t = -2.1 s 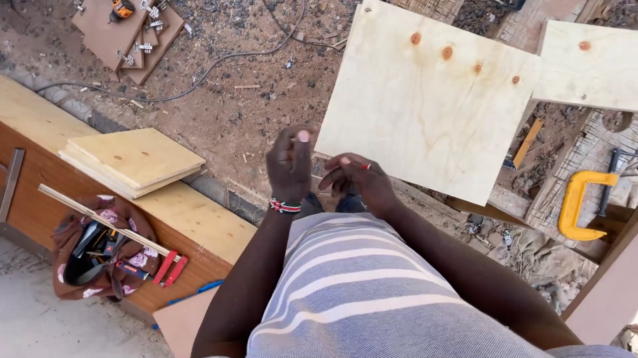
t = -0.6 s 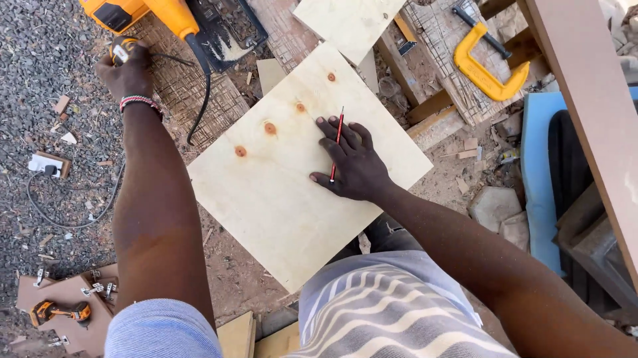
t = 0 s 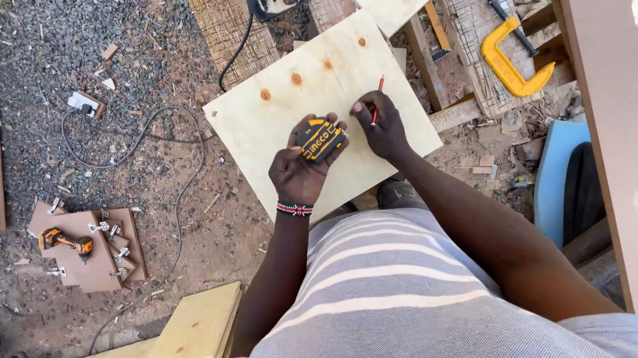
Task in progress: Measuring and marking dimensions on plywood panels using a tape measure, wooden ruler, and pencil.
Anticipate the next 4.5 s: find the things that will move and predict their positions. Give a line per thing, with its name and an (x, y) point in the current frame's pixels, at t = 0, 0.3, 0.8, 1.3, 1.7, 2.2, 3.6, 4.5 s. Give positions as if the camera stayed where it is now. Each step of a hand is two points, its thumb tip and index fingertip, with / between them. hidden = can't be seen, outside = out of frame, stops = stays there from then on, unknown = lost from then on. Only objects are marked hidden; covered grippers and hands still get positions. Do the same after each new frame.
red pencil: (378, 100) (397, 161) (484, 148) (462, 134) (479, 131) (455, 139) (462, 136) (432, 130)
yellow and black tape measure: (321, 139) (366, 174) (394, 180) (368, 207) (366, 212) (366, 210) (367, 210) (340, 220)
plywood panel with four knots: (321, 119) (321, 119) (321, 119) (321, 119) (321, 119) (321, 119) (321, 119) (311, 109)
left hand: (303, 154)/(312, 115) (362, 183)/(359, 164) (413, 179)/(401, 169) (376, 177)/(361, 181) (383, 177)/(362, 187) (376, 175)/(358, 182) (373, 176)/(362, 180) (356, 181)/(342, 205)
right hand: (354, 102)/(355, 106) (381, 167)/(375, 165) (462, 146)/(462, 146) (441, 135)/(440, 131) (451, 123)/(449, 132) (426, 145)/(427, 139) (430, 141)/(430, 138) (410, 138)/(421, 107)

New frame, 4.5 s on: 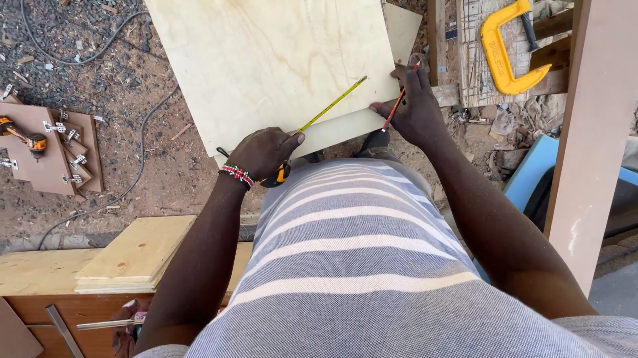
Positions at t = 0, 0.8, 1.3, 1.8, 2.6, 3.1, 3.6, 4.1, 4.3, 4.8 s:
red pencil: (398, 102) (411, 126) (421, 125) (414, 130) (415, 129) (431, 155) (513, 196) (539, 244) (563, 239) outside
yellow and black tape measure: (277, 174) (310, 171) (318, 172) (318, 172) (319, 171) (312, 174) (347, 193) (385, 162) (393, 150) (379, 154)
long pinkish-brown board: (596, 144) (596, 144) (596, 144) (596, 144) (596, 144) (596, 144) (596, 144) outside outside outside
left hand: (303, 136)/(285, 160) (338, 136)/(318, 147) (340, 131)/(318, 137) (338, 131)/(318, 137) (338, 130)/(318, 137) (348, 134)/(328, 160) (365, 197)/(362, 171) (395, 172)/(399, 159) (402, 164)/(407, 151) (387, 166)/(395, 155)
right hand: (373, 105)/(393, 73) (404, 109)/(409, 109) (389, 114)/(386, 109) (390, 120)/(391, 117) (391, 120)/(390, 117) (403, 139)/(406, 139) (513, 178)/(507, 181) (563, 204)/(550, 196) (587, 198)/(575, 189) outside

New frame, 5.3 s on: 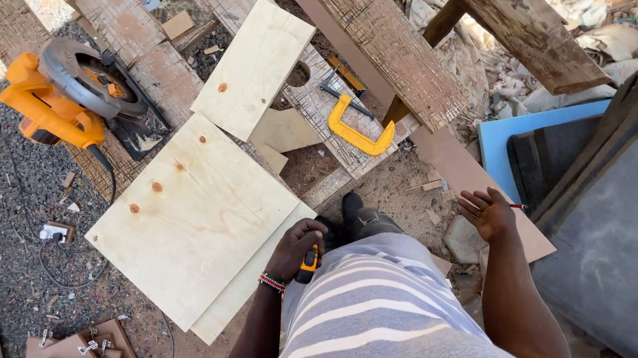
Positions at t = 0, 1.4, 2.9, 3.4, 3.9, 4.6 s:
red pencil: (515, 206) (516, 136) (372, 92) (358, 99) (353, 98) (356, 76)
yellow and black tape measure: (308, 263) (452, 37) hidden hidden hidden hidden
long pinkish-brown board: (439, 149) (431, 73) (369, 81) (444, 162) stops
yellow try square with black handle: (347, 75) (347, 75) (347, 75) (347, 75) (340, 76) (335, 58)
left hand: (319, 235)/(327, 229) (442, 9)/(442, 17) unknown
right hand: (489, 190)/(476, 194) (503, 123)/(514, 131) (367, 98)/(367, 104) (357, 101)/(359, 103) (352, 102)/(354, 103) (351, 76)/(348, 81)

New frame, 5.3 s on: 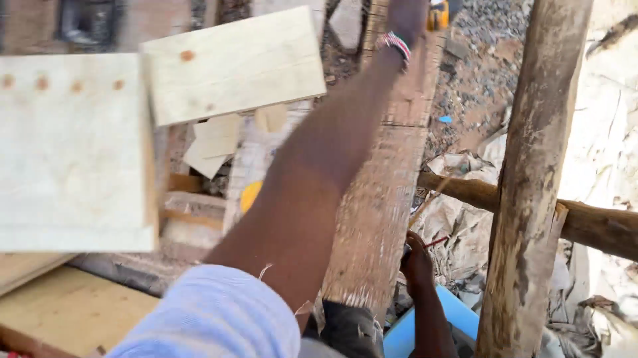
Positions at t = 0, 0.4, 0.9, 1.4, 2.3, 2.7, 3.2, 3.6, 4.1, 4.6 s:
red pencil: (435, 243) (467, 343) outside outside (34, 271) (105, 292) (86, 256) (89, 255) (86, 276) (82, 273)
yellow and black tape measure: hidden outside (26, 221) (134, 62) hidden hidden hidden hidden hidden hidden
yellow try square with black handle: (427, 204) (437, 281) (325, 339) outside outside (6, 203) (6, 201) (1, 203) outside outside
right hand: (408, 238)/(400, 231) (435, 325)/(425, 304) outside/(320, 338) outside outside/(37, 259) (92, 272)/(89, 284) (77, 246)/(78, 239) (75, 246)/(86, 238) (75, 266)/(78, 261) (70, 261)/(79, 250)

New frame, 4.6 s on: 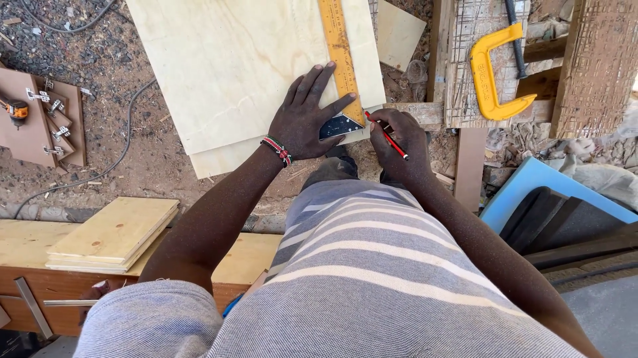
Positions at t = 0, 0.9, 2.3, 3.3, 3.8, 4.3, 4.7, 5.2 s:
red pencil: (387, 136) (384, 136) outside (377, 111) (457, 147) (397, 94) (415, 112) (595, 143)
plywood panel with four knots: (256, 55) (256, 55) (256, 55) (256, 55) (254, 41) (266, 46) (275, 63) (438, 76)
yellow try square with black handle: (341, 60) (338, 52) (337, 57) (343, 59) (474, 72) (360, 27) (379, 34) (593, 61)
left hand: (348, 135)/(355, 95) (346, 99)/(347, 85) (350, 100)/outside (358, 99)/(332, 10) (221, 86)/(155, 91) (200, 79)/(166, 90) (197, 109)/(174, 116) (323, 121)/(311, 129)
right hand: (375, 127)/(370, 120) (373, 127)/(369, 119) outside (356, 119)/(365, 134) (431, 152)/(430, 155) (377, 102)/(379, 103) (395, 115)/(396, 123) (564, 144)/(559, 142)

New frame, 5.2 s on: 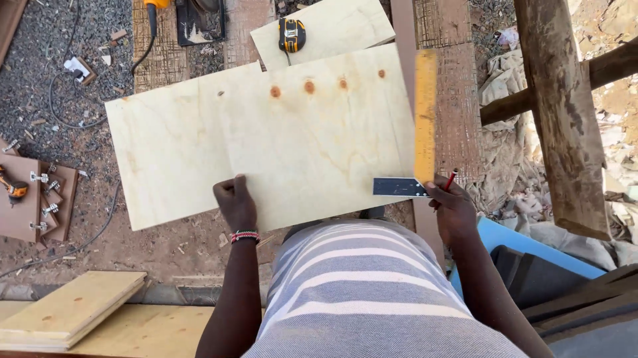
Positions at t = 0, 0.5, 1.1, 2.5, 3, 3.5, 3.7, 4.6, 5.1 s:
red pencil: (450, 181) (528, 151) (409, 173) (296, 192) (286, 202) (286, 209) (282, 200) (285, 207) (278, 186)
plywood panel with four knots: (319, 137) (413, 113) (409, 125) stops
plain plywood panel: (174, 149) (174, 149) (201, 150) (183, 144) stops
yellow try square with black handle: (426, 121) (511, 104) (359, 124) (253, 150) (252, 149) (252, 150) (252, 150) (251, 148) (259, 154)
left hand: (240, 176)/(235, 184) (342, 140)/(333, 143) (263, 171)/(264, 164) (259, 213)/(262, 169) (258, 212)/(261, 169) (258, 213)/(261, 169) (258, 214)/(260, 169) (262, 190)/(257, 168) (269, 179)/(245, 127)
right hand: (427, 183)/(426, 182) (509, 155)/(513, 153) (389, 180)/(386, 182) (289, 183)/(281, 191) (283, 196)/(279, 190) (281, 201)/(275, 194) (278, 194)/(273, 191) (280, 199)/(276, 194) (272, 183)/(271, 174)

